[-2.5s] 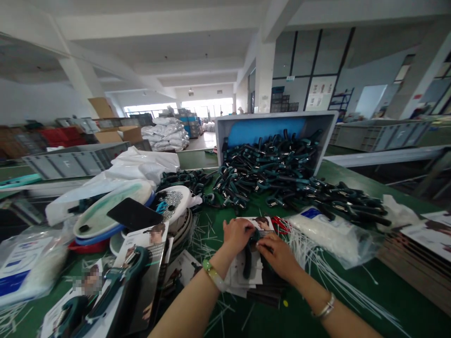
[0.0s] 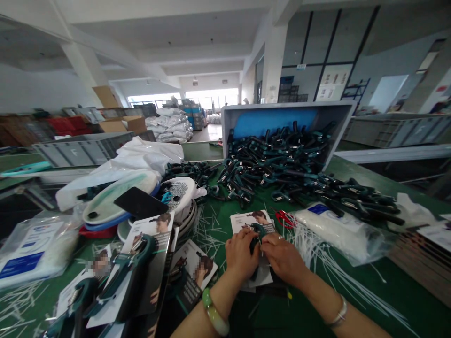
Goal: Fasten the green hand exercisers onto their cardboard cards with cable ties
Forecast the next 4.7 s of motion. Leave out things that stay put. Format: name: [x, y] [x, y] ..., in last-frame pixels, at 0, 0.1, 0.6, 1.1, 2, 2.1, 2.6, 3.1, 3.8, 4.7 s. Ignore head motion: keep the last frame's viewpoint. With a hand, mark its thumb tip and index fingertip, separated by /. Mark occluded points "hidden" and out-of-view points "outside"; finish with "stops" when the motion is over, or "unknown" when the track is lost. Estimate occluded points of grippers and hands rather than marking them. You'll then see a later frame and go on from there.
white cable tie: hidden hidden hidden [255, 258] [259, 256] [258, 255] [260, 256] [263, 257] [265, 254] [253, 258]
left hand: [257, 244]/[258, 236] [259, 242]/[258, 236] [256, 237]/[251, 230] [242, 258]/[243, 257] [250, 259]/[255, 253] [250, 260]/[255, 254] [251, 264]/[259, 257] [258, 263]/[265, 258] [263, 263]/[265, 259] [253, 267]/[253, 255]
right hand: [266, 249]/[260, 253] [267, 252]/[261, 256] [274, 257]/[265, 256] [274, 265]/[272, 270] [269, 261]/[264, 264] [266, 258]/[261, 252] [266, 257]/[262, 241] [269, 258]/[259, 240] [272, 252]/[269, 257] [254, 247]/[254, 255]

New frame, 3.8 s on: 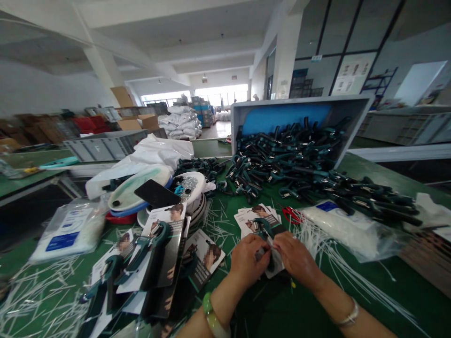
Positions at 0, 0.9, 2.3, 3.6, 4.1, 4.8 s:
red-handled scissors: [291, 215] [291, 215] [291, 215] [289, 213] [304, 201] [282, 242]
white cable tie: [271, 244] [259, 247] [267, 255] [263, 248] [260, 245] [258, 244]
left hand: [268, 252]/[270, 249] [258, 256]/[258, 246] [261, 260]/[268, 257] [268, 248]/[265, 251] [263, 245]/[264, 249] [262, 244]/[264, 248]
right hand: [277, 242]/[274, 247] [259, 236]/[259, 244] [274, 252]/[273, 261] [295, 219]/[295, 211] [301, 206]/[296, 202] [295, 244]/[280, 233]

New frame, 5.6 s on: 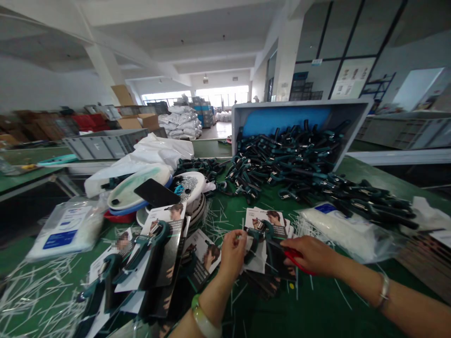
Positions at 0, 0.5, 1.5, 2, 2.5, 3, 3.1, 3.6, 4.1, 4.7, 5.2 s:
green hand exerciser: [264, 239] [263, 239] [260, 236] [223, 237] [183, 238] [137, 238] stops
printed cardboard card: [265, 241] [264, 242] [264, 242] [227, 240] [187, 237] [145, 235] stops
red-handled scissors: [289, 253] [282, 256] [300, 234] [296, 205] [301, 212] [306, 209] stops
printed cardboard card: hidden hidden hidden [265, 244] [265, 244] [265, 244] [267, 246] [257, 234] [269, 232] [270, 233] [276, 242]
white cable tie: hidden hidden hidden hidden hidden hidden [311, 218] [286, 241] [291, 227] [290, 234] [285, 241]
white cable tie: [249, 251] [259, 256] hidden hidden hidden hidden hidden hidden hidden hidden hidden
left hand: [247, 236]/[247, 236] [254, 250]/[249, 251] [241, 248]/[240, 244] unknown
right hand: [288, 261]/[282, 253] [285, 272]/[276, 257] [295, 239]/[290, 228] [294, 208]/[294, 207] [307, 211]/[305, 211] [320, 223]/[318, 230] [320, 219]/[317, 224] [295, 221]/[298, 229] [310, 224]/[310, 228] [296, 231]/[295, 234] [285, 243]/[282, 246]

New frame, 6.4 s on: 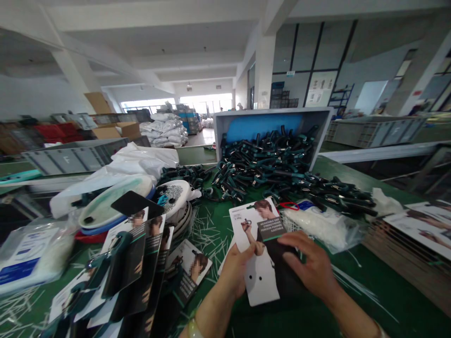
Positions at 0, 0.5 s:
printed cardboard card: [266, 250] [258, 260]
left hand: [257, 243]/[257, 243] [247, 244]/[246, 240]

